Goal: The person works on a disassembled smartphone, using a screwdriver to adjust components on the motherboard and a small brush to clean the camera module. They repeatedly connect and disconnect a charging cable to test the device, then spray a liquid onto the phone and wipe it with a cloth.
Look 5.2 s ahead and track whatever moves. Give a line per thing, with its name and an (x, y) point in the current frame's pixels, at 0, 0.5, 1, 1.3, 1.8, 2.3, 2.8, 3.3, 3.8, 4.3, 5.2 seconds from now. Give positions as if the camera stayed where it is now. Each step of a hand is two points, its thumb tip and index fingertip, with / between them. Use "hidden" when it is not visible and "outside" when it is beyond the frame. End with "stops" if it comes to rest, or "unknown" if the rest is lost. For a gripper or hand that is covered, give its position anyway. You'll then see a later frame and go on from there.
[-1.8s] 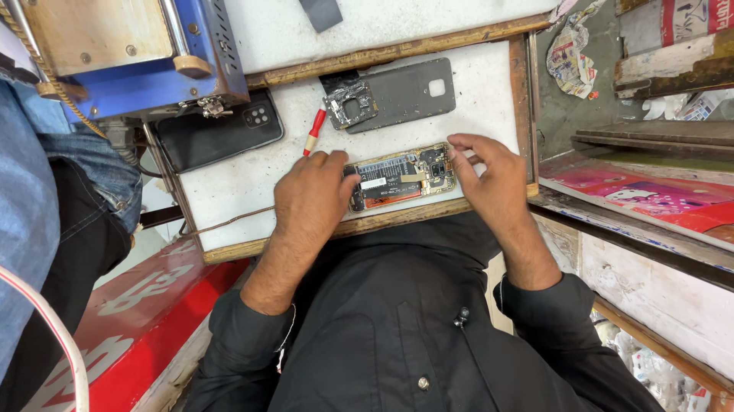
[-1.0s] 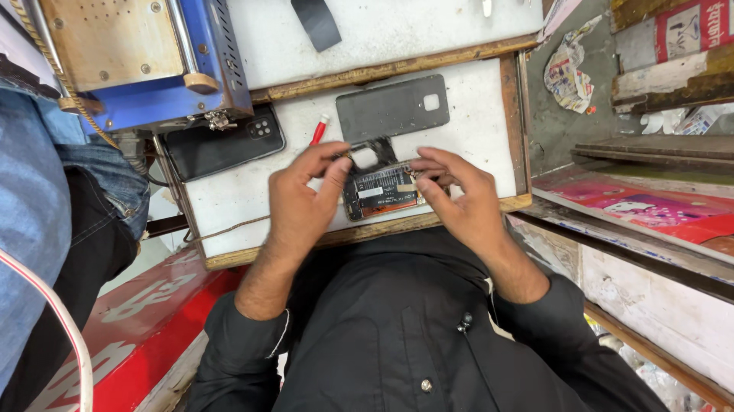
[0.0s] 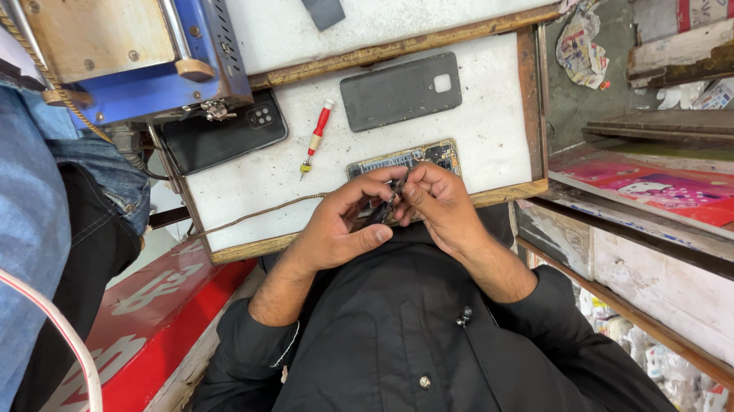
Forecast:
black plastic motherboard cover with camera cutout: (390, 200) (394, 173) (384, 175) (384, 180) (382, 192) (392, 204) (356, 189) (374, 202) (380, 212) (379, 210) (379, 198)
left hand: (389, 232)/(392, 197) (415, 214)/(396, 174) (409, 215)/(385, 179) (376, 193)/(367, 181) (372, 203)/(365, 197) (387, 216)/(382, 211) (355, 202)/(344, 196) (365, 215)/(339, 183) (372, 220)/(360, 184) (382, 216)/(380, 198) (380, 203)/(380, 192)
right hand: (409, 186)/(405, 188) (417, 190)/(397, 182) (414, 195)/(407, 189) (414, 193)/(410, 191) (410, 198)/(410, 197) (410, 201)/(413, 201) (422, 231)/(422, 228) (413, 224)/(408, 205) (409, 220)/(401, 189) (408, 218)/(404, 208) (405, 213)/(402, 203)

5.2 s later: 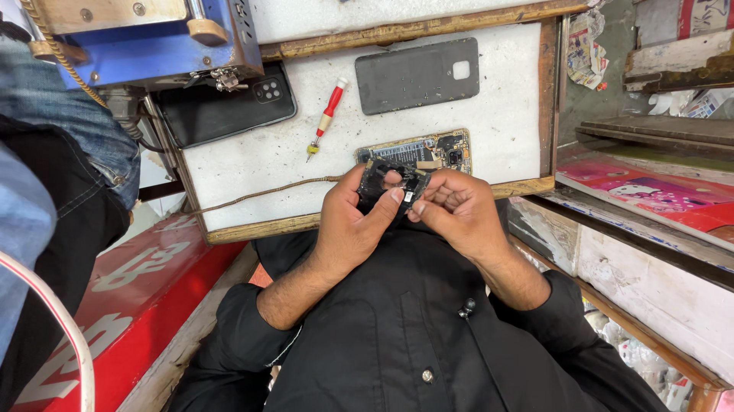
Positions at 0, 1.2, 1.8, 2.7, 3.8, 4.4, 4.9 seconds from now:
black plastic motherboard cover with camera cutout: (393, 187) (404, 198) (409, 202) (427, 215) (434, 225) stops
left hand: (398, 192)/(397, 180) (409, 206)/(409, 195) (415, 212)/(413, 202) (433, 224)/(433, 196) (418, 213)/(418, 209) (413, 211)/(416, 206) (420, 212)/(420, 213)
right hand: (420, 203)/(416, 193) (442, 188)/(428, 196) (443, 190)/(434, 203) (483, 193)/(466, 207) (448, 204)/(440, 206) stops

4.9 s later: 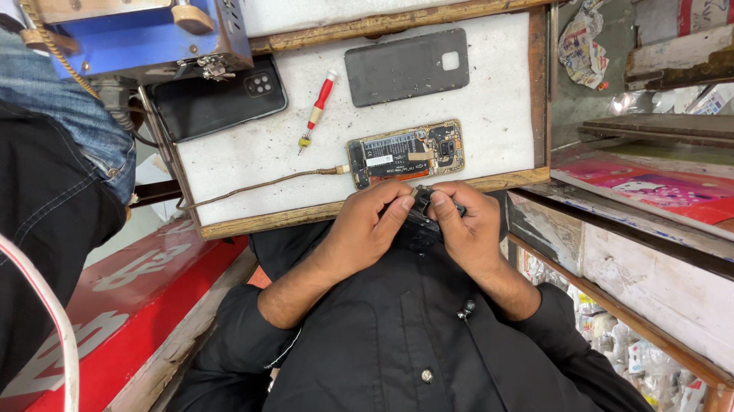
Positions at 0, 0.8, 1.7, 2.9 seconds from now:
black plastic motherboard cover with camera cutout: (422, 214) (437, 217) (438, 223) (450, 218)
left hand: (409, 200)/(411, 202) (423, 210)/(433, 200) (426, 210)/(432, 212) (443, 193)/(442, 200)
right hand: (434, 194)/(427, 193) (452, 193)/(445, 196) (450, 202)/(443, 203) (459, 199)/(454, 196)

